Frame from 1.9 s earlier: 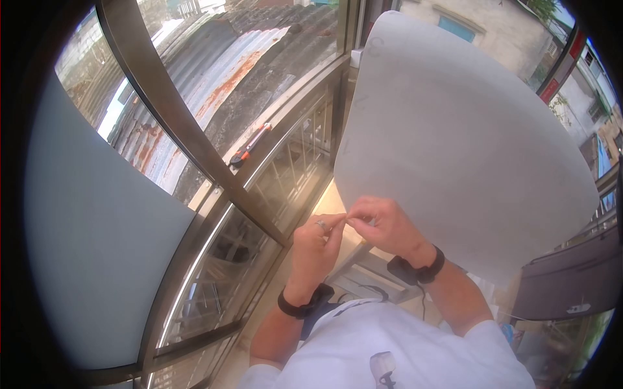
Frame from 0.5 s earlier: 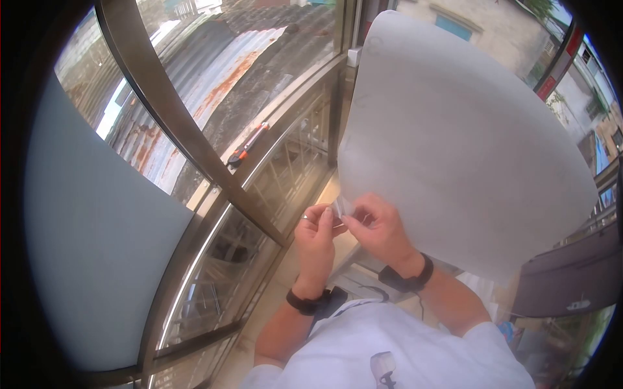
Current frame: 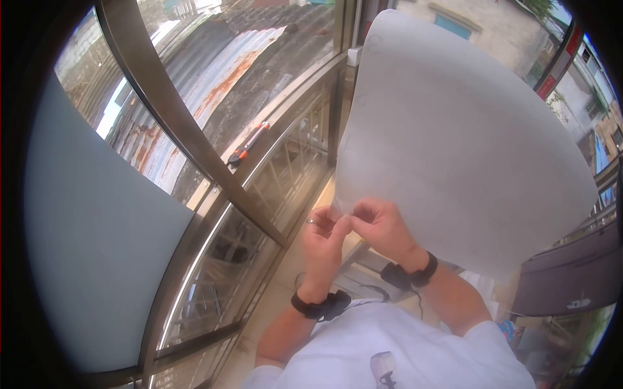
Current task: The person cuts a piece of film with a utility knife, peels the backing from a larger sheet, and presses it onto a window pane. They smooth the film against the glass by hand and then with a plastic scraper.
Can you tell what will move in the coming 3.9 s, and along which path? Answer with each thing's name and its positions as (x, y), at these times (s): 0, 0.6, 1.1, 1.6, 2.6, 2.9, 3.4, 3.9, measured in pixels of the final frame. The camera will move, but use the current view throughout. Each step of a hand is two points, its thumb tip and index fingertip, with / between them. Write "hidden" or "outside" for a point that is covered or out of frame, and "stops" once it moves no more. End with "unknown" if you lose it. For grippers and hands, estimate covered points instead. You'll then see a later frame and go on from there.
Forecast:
left hand: (338, 214)/(340, 209) (324, 212)/(329, 210) (310, 203)/(341, 191) (347, 222)/(352, 207) (349, 219)/(358, 212) (347, 219)/(357, 213) (297, 244)/(303, 223) (373, 210)/(378, 201)
right hand: (349, 217)/(350, 218) (374, 192)/(371, 197) (384, 178)/(377, 182) (364, 196)/(366, 183) (396, 206)/(385, 195) (405, 194)/(392, 181) (389, 211)/(375, 199) (407, 237)/(419, 230)

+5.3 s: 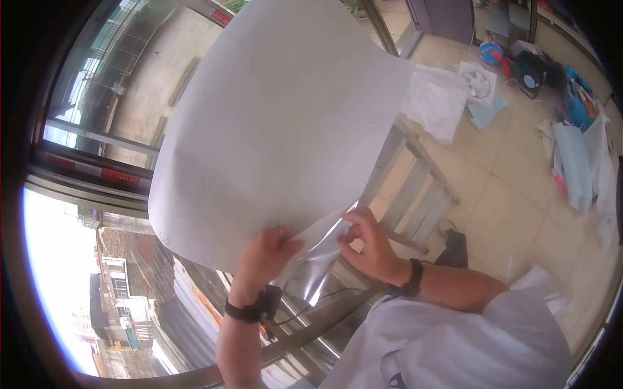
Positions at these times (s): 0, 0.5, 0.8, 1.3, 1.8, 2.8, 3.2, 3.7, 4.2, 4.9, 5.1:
large window film sheet with white backing: (277, 136) (284, 126) (286, 125) (291, 124) (297, 120) (298, 116) (302, 115) (288, 129) (286, 134) (277, 126) (280, 113)
left hand: (299, 242)/(296, 241) (334, 214)/(333, 212) (322, 209)/(321, 208) (337, 215)/(335, 212) (348, 195)/(343, 196) (351, 188)/(348, 188) (358, 179)/(354, 178) (337, 195)/(340, 189) (323, 214)/(321, 204) (420, 249)/(418, 238) (359, 164)/(355, 151)
right hand: (342, 243)/(345, 218) (345, 245)/(348, 215) (346, 247)/(348, 216) (356, 234)/(361, 205) (363, 226)/(364, 204) (368, 204)/(373, 186) (375, 206)/(381, 181) (374, 201)/(381, 164) (374, 198)/(383, 161) (366, 195)/(369, 157) (361, 196)/(367, 164)

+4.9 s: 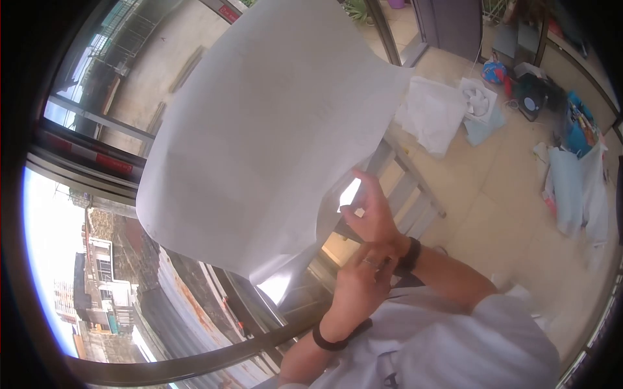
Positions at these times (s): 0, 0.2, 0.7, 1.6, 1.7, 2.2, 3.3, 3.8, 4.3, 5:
large window film sheet with white backing: (268, 136) (270, 124) (277, 112) (288, 122) (288, 124) (284, 114) (278, 112) (275, 119) (276, 114) (279, 106)
left hand: (392, 267)/(391, 256) (341, 182)/(338, 169) (346, 171)/(343, 174) (362, 165)/(357, 160) (360, 164)/(354, 162) (359, 163)/(352, 168) (366, 138)/(361, 139) (359, 139)/(353, 143) (361, 137)/(353, 140) (377, 115)/(373, 115)
right hand: (347, 210)/(353, 174) (342, 211)/(350, 180) (363, 182)/(357, 166) (376, 197)/(365, 185) (377, 198)/(365, 186) (388, 177)/(374, 155) (388, 173)/(376, 159) (397, 173)/(377, 150) (397, 151)/(386, 137) (400, 157)/(390, 146)

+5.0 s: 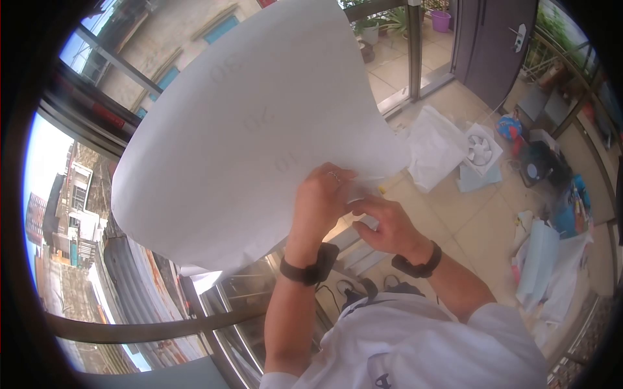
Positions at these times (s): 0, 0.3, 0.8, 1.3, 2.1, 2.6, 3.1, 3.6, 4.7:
left hand: (350, 177)/(347, 173) (341, 173)/(338, 173) (348, 183)/(344, 182) (352, 175)/(350, 170) (373, 168)/(369, 163) (369, 171)/(367, 166) (379, 163)/(381, 158) (381, 159)/(370, 161) (372, 170)/(367, 160)
right hand: (359, 222)/(352, 209) (358, 224)/(350, 207) (370, 211)/(361, 186) (376, 210)/(371, 193) (382, 217)/(373, 199) (392, 207)/(385, 182) (397, 208)/(396, 185) (401, 213)/(396, 187) (412, 206)/(409, 185)

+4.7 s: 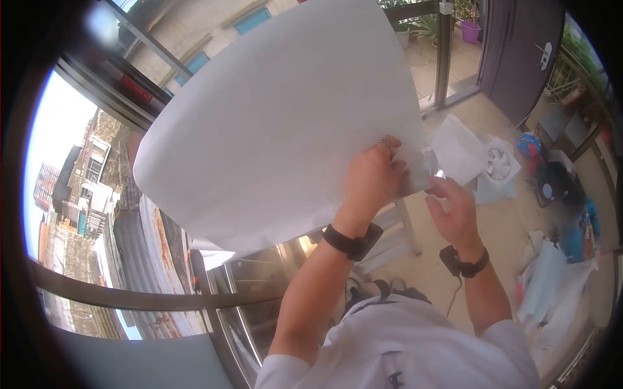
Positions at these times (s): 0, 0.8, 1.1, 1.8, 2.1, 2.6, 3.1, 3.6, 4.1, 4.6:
large window film sheet with white backing: (292, 128) (283, 134) (268, 139) (235, 147) (243, 147) (253, 145) (256, 150) (259, 145) (245, 156) (245, 157)
left hand: (398, 161)/(394, 151) (359, 181)/(358, 176) (368, 182)/(369, 176) (320, 190)/(311, 191) (302, 233)/(290, 240) (308, 223)/(319, 221) (317, 221)/(324, 220) (316, 224)/(325, 222) (329, 223)/(337, 219) (329, 223)/(338, 220)
right hand: (432, 199)/(432, 179) (452, 219)/(436, 196) (492, 202)/(466, 182) (334, 184)/(337, 176) (349, 185)/(357, 179) (357, 178)/(365, 176) (360, 162)/(370, 162) (390, 160)/(391, 159) (290, 234)/(289, 228) (267, 214)/(276, 207)

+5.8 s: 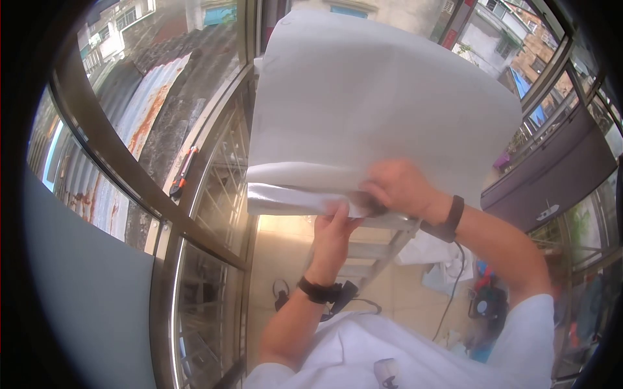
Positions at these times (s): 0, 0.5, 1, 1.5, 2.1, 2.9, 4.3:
large window film sheet with white backing: (375, 122) (381, 121) (383, 119) (391, 120) (421, 130) (447, 138) (431, 132)
left hand: (343, 202)/(350, 194) (340, 202)/(342, 182) (350, 183)/(351, 171) (348, 176)/(359, 176) (362, 179)/(368, 180) (361, 182)/(367, 178) (367, 190)/(374, 181)
right hand: (365, 185)/(376, 183) (361, 172)/(369, 169) (372, 166)/(372, 161) (380, 224)/(387, 202) (389, 258)/(393, 228) (504, 221)/(500, 212) (448, 205)/(442, 195)

